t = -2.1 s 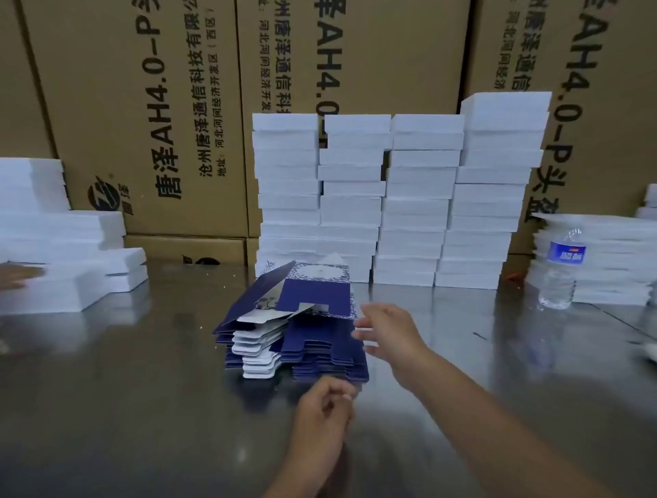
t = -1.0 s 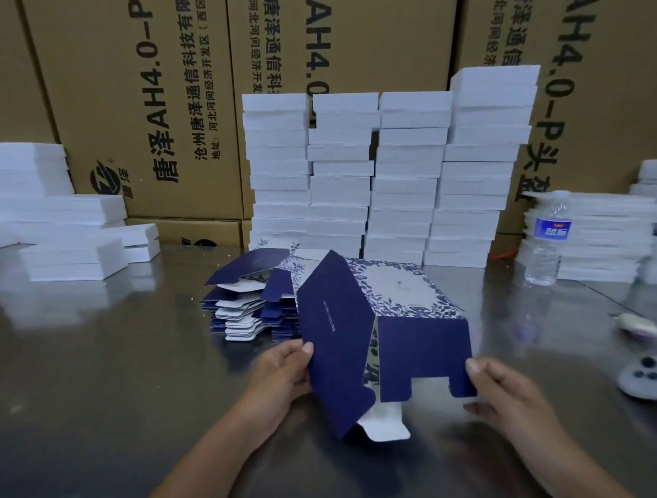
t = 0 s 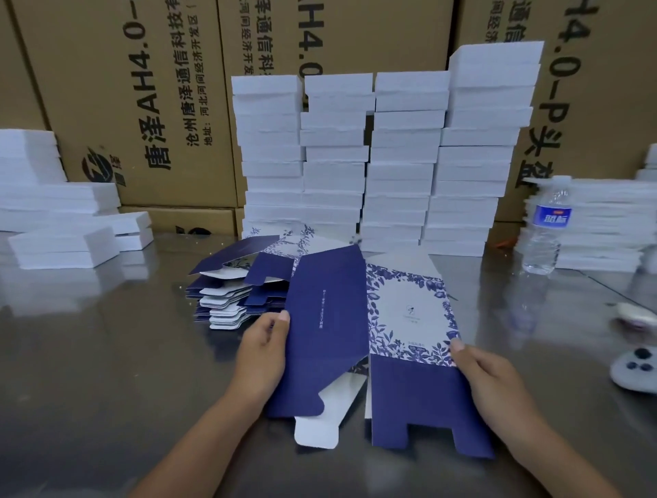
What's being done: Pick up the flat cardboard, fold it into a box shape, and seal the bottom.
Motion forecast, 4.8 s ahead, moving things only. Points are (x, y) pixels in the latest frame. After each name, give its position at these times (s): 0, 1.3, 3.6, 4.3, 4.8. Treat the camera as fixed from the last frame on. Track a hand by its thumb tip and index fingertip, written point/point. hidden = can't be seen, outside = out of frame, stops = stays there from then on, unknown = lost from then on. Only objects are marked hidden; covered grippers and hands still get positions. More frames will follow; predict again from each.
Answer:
navy blue cardboard box with floral panels: (368, 323) (371, 365) (376, 374) (369, 368) (377, 346)
left hand: (284, 310)/(295, 332) (288, 314)/(310, 328) (329, 344)/(291, 304) (269, 303)/(280, 330) (288, 310)/(298, 330)
right hand: (449, 338)/(435, 370) (456, 336)/(448, 359) (470, 317)/(437, 336) (450, 330)/(446, 369) (461, 324)/(456, 361)

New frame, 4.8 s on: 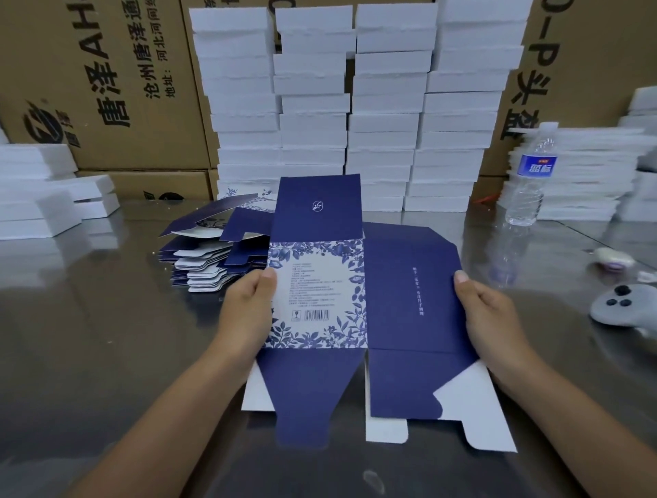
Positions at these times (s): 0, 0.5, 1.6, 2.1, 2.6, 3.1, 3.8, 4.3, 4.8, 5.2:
navy blue cardboard box with floral panels: (365, 298) (374, 284) (361, 263) (370, 252) (360, 275) (374, 269) (352, 265) (336, 268) (353, 267) (371, 254)
left hand: (271, 265)/(282, 287) (273, 260)/(300, 271) (264, 262)/(291, 275) (276, 266)/(296, 285) (289, 268)/(308, 281) (342, 341)/(331, 262) (337, 310)/(309, 254) (331, 296)/(309, 255) (312, 292)/(314, 281) (327, 293)/(326, 273)
right hand: (451, 271)/(445, 308) (456, 272)/(446, 306) (451, 274)/(432, 303) (459, 276)/(448, 303) (391, 342)/(408, 270) (424, 282)/(417, 278) (426, 276)/(398, 300) (413, 289)/(378, 307) (395, 310)/(410, 292) (412, 282)/(411, 329)

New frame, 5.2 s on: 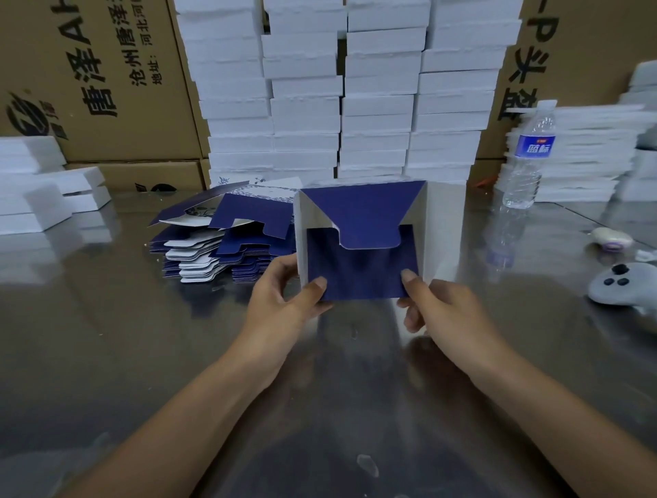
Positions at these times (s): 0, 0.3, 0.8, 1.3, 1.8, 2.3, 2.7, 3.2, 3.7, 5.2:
navy blue cardboard box with floral panels: (364, 238) (345, 224) (383, 225) (379, 225) (378, 224) (381, 223) (392, 223) (384, 253) (382, 261) (390, 260)
left hand: (320, 279)/(318, 259) (332, 285)/(328, 274) (346, 267)/(356, 298) (372, 273)/(381, 302) (392, 277)/(402, 304) (388, 278)/(397, 303) (353, 265)/(361, 300) (343, 245)/(324, 207) (369, 239)/(338, 207) (368, 245)/(351, 232)
right hand: (407, 266)/(406, 313) (405, 269)/(410, 307) (411, 263)/(415, 296) (402, 266)/(420, 312) (397, 265)/(417, 315) (405, 262)/(422, 314) (415, 263)/(432, 311) (420, 260)/(465, 219) (449, 243)/(452, 230) (424, 270)/(442, 299)

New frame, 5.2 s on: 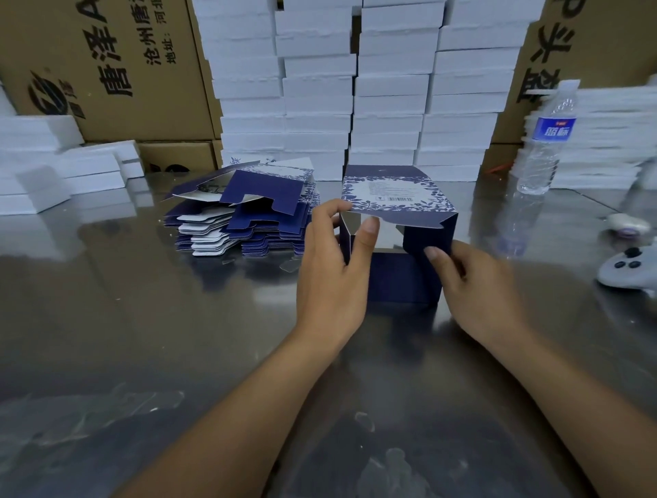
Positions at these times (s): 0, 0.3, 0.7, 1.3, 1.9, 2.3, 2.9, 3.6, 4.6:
navy blue cardboard box with floral panels: (395, 234) (386, 234) (377, 228) (369, 228) (384, 236) (420, 239) (422, 242) stops
left hand: (372, 216)/(357, 204) (355, 208)/(342, 202) (345, 208)/(332, 203) (325, 200)/(322, 209) (342, 206)/(338, 212) (390, 231)/(388, 204) (398, 267)/(367, 253) (361, 223)/(342, 259) (381, 249)/(350, 280)
right hand: (429, 246)/(447, 276) (416, 263)/(433, 290) (412, 275)/(438, 301) (404, 283)/(423, 298) (402, 266)/(434, 265) (443, 222)/(449, 211) (462, 211)/(463, 216) (459, 214)/(451, 215) (463, 212)/(456, 216)

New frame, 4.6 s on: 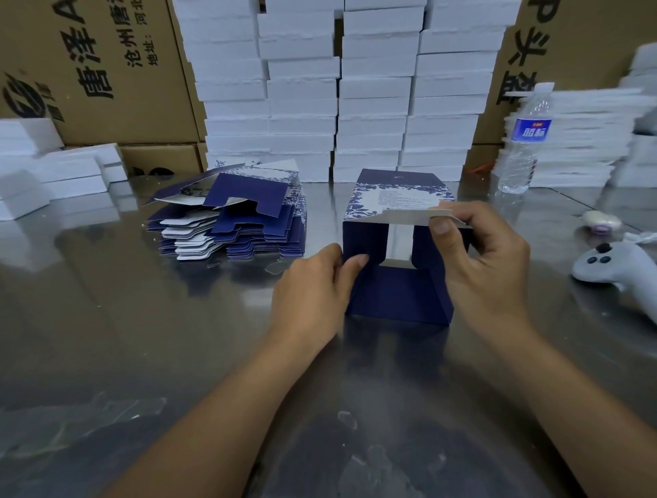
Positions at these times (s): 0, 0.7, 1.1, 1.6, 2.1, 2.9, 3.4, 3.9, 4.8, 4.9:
navy blue cardboard box with floral panels: (398, 246) (400, 245) (400, 244) (402, 244) (405, 244) (423, 240) (392, 247) (388, 247) (389, 255) (387, 255)
left hand: (363, 250)/(333, 281) (365, 262)/(344, 280) (363, 272)/(345, 288) (362, 281)/(344, 289) (363, 285)/(345, 305) (373, 284)/(349, 300) (321, 210)/(339, 191) (363, 246)/(358, 209) (366, 235)/(366, 228) (368, 236)/(368, 232)
right hand: (439, 213)/(433, 217) (439, 213)/(436, 217) (438, 212)/(439, 221) (441, 210)/(439, 220) (448, 207)/(445, 224) (504, 187)/(485, 231) (438, 211)/(425, 216) (400, 240)/(402, 217) (396, 232)/(400, 221) (400, 231)/(399, 225)

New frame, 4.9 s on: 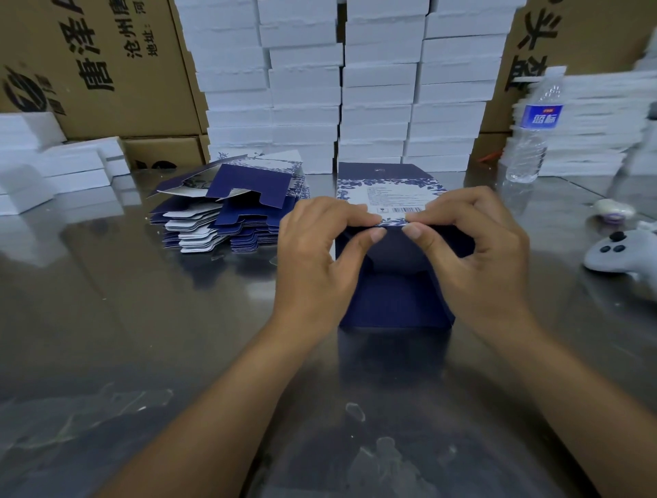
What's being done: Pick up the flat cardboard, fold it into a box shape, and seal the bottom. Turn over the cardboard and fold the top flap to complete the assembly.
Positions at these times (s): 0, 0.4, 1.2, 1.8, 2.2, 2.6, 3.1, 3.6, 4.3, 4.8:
navy blue cardboard box with floral panels: (394, 244) (390, 243) (387, 238) (387, 235) (387, 232) (392, 236) (380, 235) (365, 213) (395, 186) (415, 160)
left hand: (375, 225)/(375, 221) (368, 221)/(367, 214) (350, 212)/(362, 210) (334, 208)/(354, 194) (361, 243)/(345, 182) (359, 236)/(348, 188) (331, 226)/(316, 184) (305, 220)/(318, 209) (299, 206)/(310, 214) (419, 256)/(332, 143)
right hand: (408, 219)/(407, 213) (412, 219)/(416, 209) (432, 208)/(428, 210) (449, 199)/(445, 208) (416, 227)/(440, 199) (410, 236)/(446, 205) (453, 202)/(445, 194) (433, 211)/(421, 219) (435, 204)/(476, 182) (396, 235)/(394, 232)

